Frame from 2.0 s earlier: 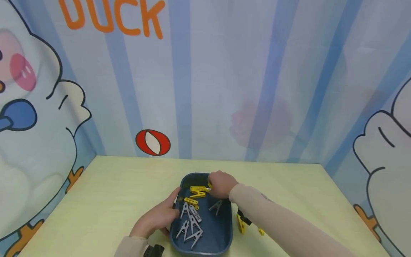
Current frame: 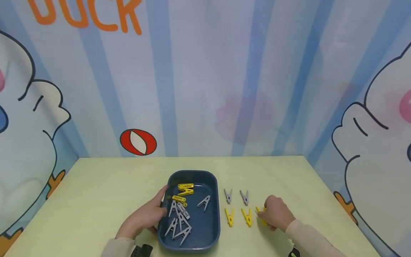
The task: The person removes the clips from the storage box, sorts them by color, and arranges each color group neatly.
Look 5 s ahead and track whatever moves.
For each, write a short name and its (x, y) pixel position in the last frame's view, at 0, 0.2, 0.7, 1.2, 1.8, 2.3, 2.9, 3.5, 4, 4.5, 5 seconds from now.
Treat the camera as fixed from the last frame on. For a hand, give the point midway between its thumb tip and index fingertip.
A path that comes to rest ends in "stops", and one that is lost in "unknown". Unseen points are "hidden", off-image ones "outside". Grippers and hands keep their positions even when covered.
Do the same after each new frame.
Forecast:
right hand: (258, 208) (258, 209) (258, 211) (257, 212) (252, 195) (221, 179) (194, 180) (185, 183) (184, 186) (182, 190) (181, 190)

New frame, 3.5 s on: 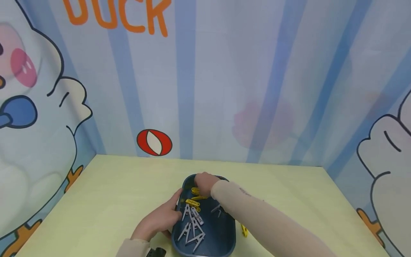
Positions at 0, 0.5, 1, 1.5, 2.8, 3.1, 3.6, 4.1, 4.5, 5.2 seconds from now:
yellow clip: (196, 190) (195, 192) (195, 194) hidden (220, 194) (228, 193) (250, 198) (272, 209) (286, 222) (298, 234)
right hand: (199, 187) (198, 190) (195, 194) (195, 194) (215, 184) (224, 184) (243, 189) (263, 200) (276, 210) (288, 220)

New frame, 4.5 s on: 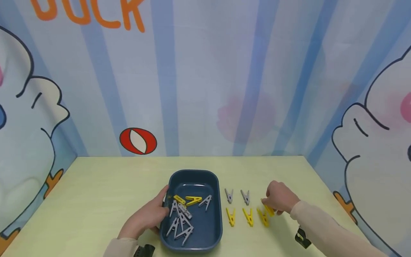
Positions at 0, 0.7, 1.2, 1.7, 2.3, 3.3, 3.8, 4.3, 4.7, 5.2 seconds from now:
yellow clip: (269, 210) (281, 220) (277, 219) (277, 220) (276, 219) (273, 214) stops
right hand: (260, 199) (271, 207) (269, 207) (267, 207) (265, 205) (238, 182) (215, 182) (199, 187) (191, 189) (185, 193)

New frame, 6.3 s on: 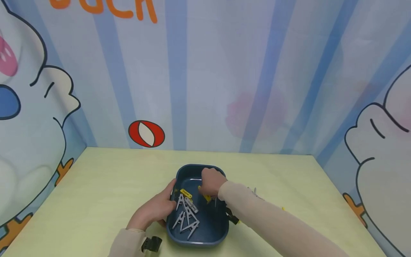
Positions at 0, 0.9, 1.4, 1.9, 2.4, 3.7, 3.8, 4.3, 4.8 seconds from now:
yellow clip: (205, 194) (227, 189) (251, 194) (275, 203) (293, 209) (294, 217) stops
right hand: (203, 185) (221, 179) (242, 185) (265, 191) (282, 196) (283, 204) (283, 203) (283, 204) (284, 199)

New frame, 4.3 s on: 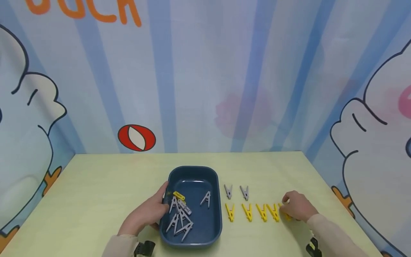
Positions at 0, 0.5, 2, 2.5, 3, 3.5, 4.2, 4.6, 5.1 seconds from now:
right hand: (275, 200) (275, 196) (223, 177) (202, 175) (191, 177) (180, 189) (182, 192) (181, 193) (180, 196)

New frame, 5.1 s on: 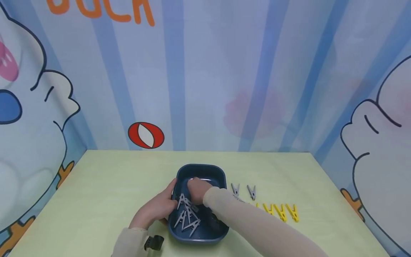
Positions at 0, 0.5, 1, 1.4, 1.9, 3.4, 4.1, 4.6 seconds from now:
yellow clip: hidden hidden (203, 189) (221, 182) (243, 182) (305, 203) (311, 214) (309, 213)
right hand: (188, 194) (194, 191) (203, 185) (218, 180) (236, 179) (293, 202) (297, 205) (295, 205)

